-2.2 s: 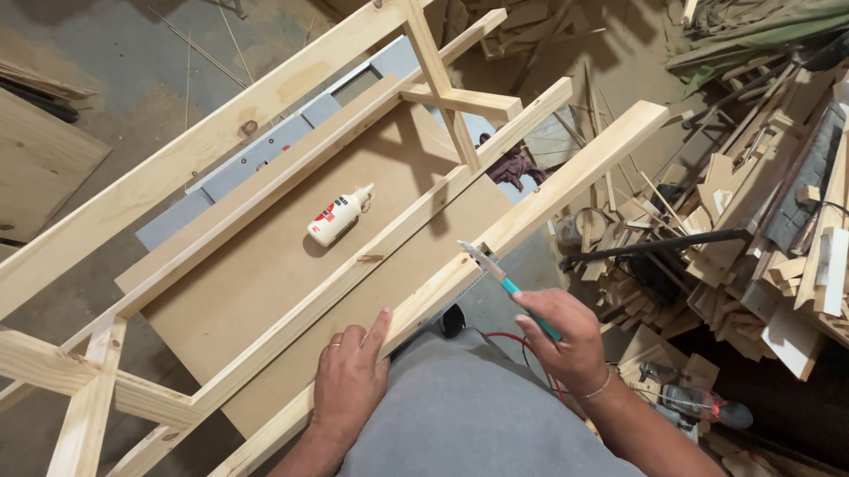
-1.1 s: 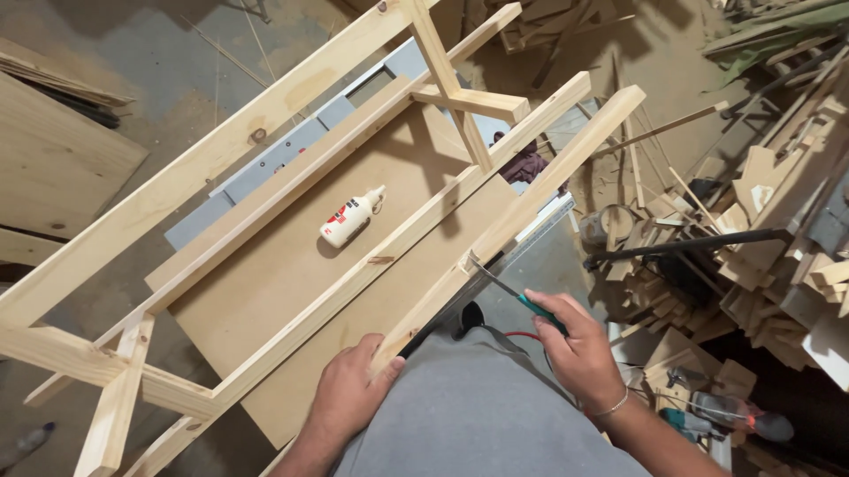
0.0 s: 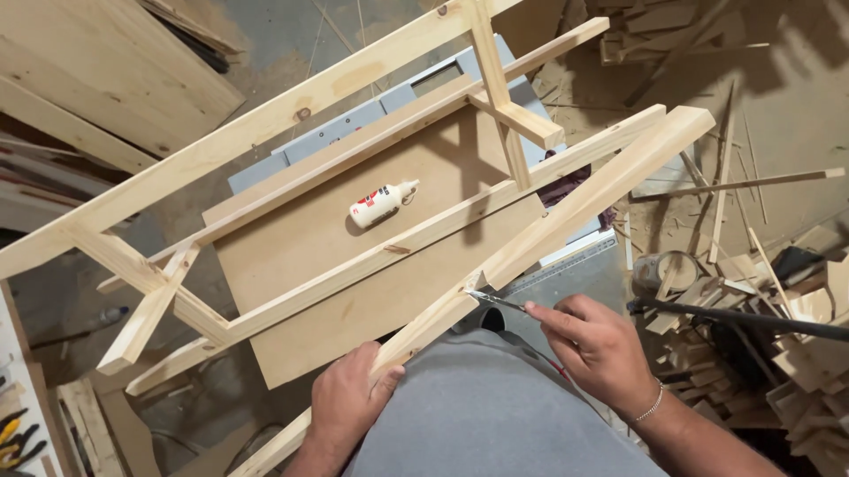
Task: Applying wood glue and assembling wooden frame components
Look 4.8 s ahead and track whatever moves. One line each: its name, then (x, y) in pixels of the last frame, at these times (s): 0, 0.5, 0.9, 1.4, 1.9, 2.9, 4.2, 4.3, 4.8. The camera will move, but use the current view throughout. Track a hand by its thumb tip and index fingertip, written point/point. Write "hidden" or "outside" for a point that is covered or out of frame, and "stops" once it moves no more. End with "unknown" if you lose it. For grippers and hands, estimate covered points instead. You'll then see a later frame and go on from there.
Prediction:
long notched pine rail: (395, 350) (412, 362) (414, 357) (332, 407) (329, 416) (330, 416) (314, 426) (308, 426) (375, 382)
teal-handled knife: (519, 307) (519, 308) (562, 298) (586, 268) (553, 290) (552, 307) (629, 221) (633, 229) (621, 238)
left hand: (401, 370)/(373, 368) (425, 378)/(389, 374) (434, 367)/(396, 372) (447, 370)/(401, 366) (447, 376)/(401, 370) (455, 381)/(407, 370) (425, 379)/(390, 382) (408, 377)/(378, 379) (394, 386)/(372, 383)
right hand: (547, 325)/(527, 306) (552, 328)/(528, 310) (576, 317)/(568, 289) (607, 268)/(589, 250) (565, 288)/(550, 275) (555, 288)/(585, 282) (642, 227)/(626, 212) (651, 236)/(639, 237) (624, 243)/(617, 231)

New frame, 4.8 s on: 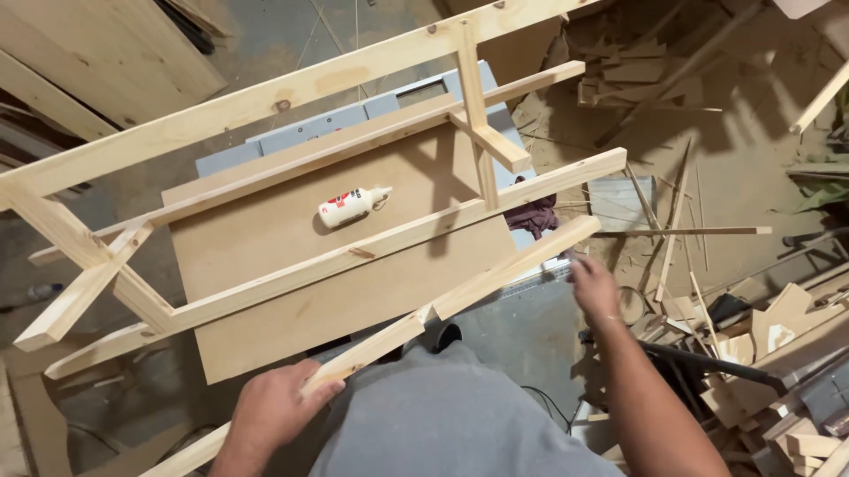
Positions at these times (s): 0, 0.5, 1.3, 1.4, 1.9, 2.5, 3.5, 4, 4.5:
long notched pine rail: (318, 380) (236, 399) (318, 325) (331, 319) (307, 217) outside (285, 16) (161, 98) (157, 120)
teal-handled knife: (573, 262) (533, 228) (522, 241) stops
pine frame with cross braces: (316, 186) (316, 186) (316, 186) (316, 186) (316, 186) (311, 184) (274, 197) (285, 201) (294, 201)
left hand: (338, 385)/(316, 381) (357, 371)/(329, 345) (417, 315)/(417, 306) (420, 317)/(425, 312) (283, 359)/(267, 367) (297, 292)/(266, 275) (217, 310)/(205, 295) (229, 305)/(194, 288) (224, 307)/(193, 285)
right hand: (575, 267)/(570, 255) (533, 241)/(540, 223) (441, 349)/(427, 271) (435, 339)/(416, 271) (460, 284)/(455, 245) (537, 187)/(543, 163) (477, 78)/(493, 25) (317, 116)/(282, 52) (268, 120)/(228, 62)

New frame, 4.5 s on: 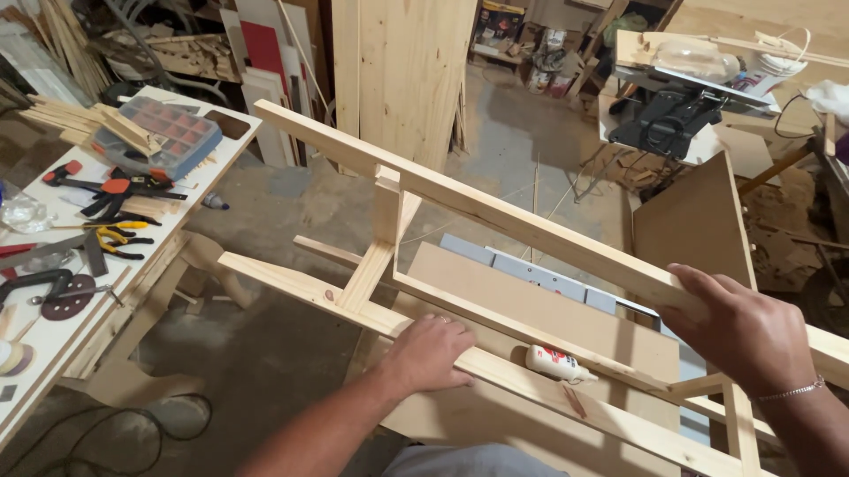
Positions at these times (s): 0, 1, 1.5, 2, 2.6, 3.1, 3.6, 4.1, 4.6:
long notched pine rail: (570, 249) (566, 248) (593, 259) (594, 264) (606, 263) (597, 258) (583, 256) (578, 260) (591, 263)
left hand: (472, 385)/(462, 348) (395, 210)/(381, 141) (383, 208)/(382, 173) (387, 205)/(388, 172) (373, 200)/(379, 168) (374, 201)/(381, 174) (384, 207)/(389, 177) (383, 209)/(384, 180) (374, 201)/(383, 176)
right hand: (667, 314)/(678, 269) (671, 308)/(680, 268) (667, 308)/(674, 279) (666, 307)/(675, 277) (679, 308)/(683, 278) (671, 307)/(677, 274) (660, 304)/(667, 274) (657, 306)/(664, 278) (660, 309)/(670, 264)

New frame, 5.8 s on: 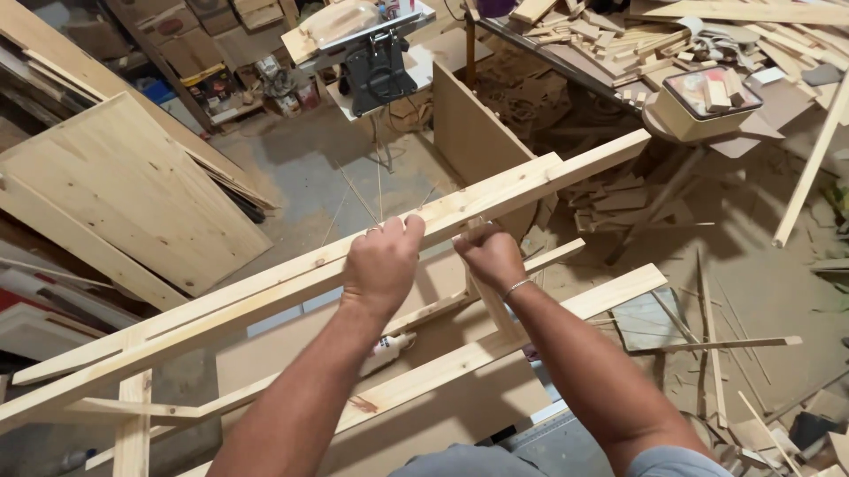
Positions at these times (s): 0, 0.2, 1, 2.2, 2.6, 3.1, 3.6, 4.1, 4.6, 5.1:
long notched pine rail: (299, 278) (303, 278) (304, 278) (299, 302) (305, 295) (309, 294) (306, 289) (235, 323) (214, 324) (178, 331)
left hand: (413, 241)/(410, 227) (407, 240)/(408, 228) (406, 247)/(408, 229) (487, 248)/(456, 239) (482, 238)/(455, 232) (480, 239)/(453, 234) (462, 260)/(429, 220) (212, 373)/(162, 338) (41, 427)/(20, 395) outside/(19, 451)
right hand: (451, 245)/(461, 247) (450, 245)/(460, 244) (455, 246)/(464, 247) (503, 234)/(508, 205) (504, 230)/(506, 202) (503, 235)/(502, 205) (501, 243)/(504, 216) (295, 340)/(272, 287) (122, 387)/(138, 345) (74, 393)/(115, 351)

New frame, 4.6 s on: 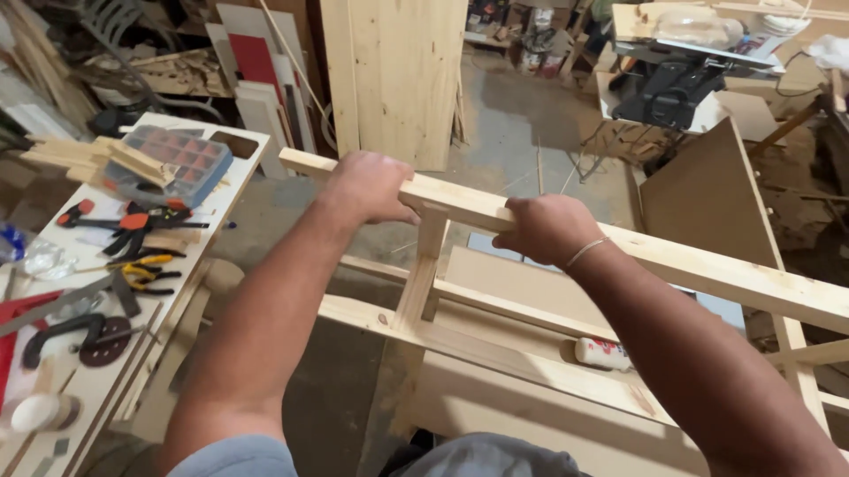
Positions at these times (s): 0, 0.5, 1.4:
long notched pine rail: (624, 254) (621, 243) (594, 244)
left hand: (419, 226)/(408, 188) (387, 211)/(390, 230) (454, 235)/(442, 223)
right hand: (493, 243)/(511, 215) (484, 225)/(510, 211) (462, 232)/(479, 207)

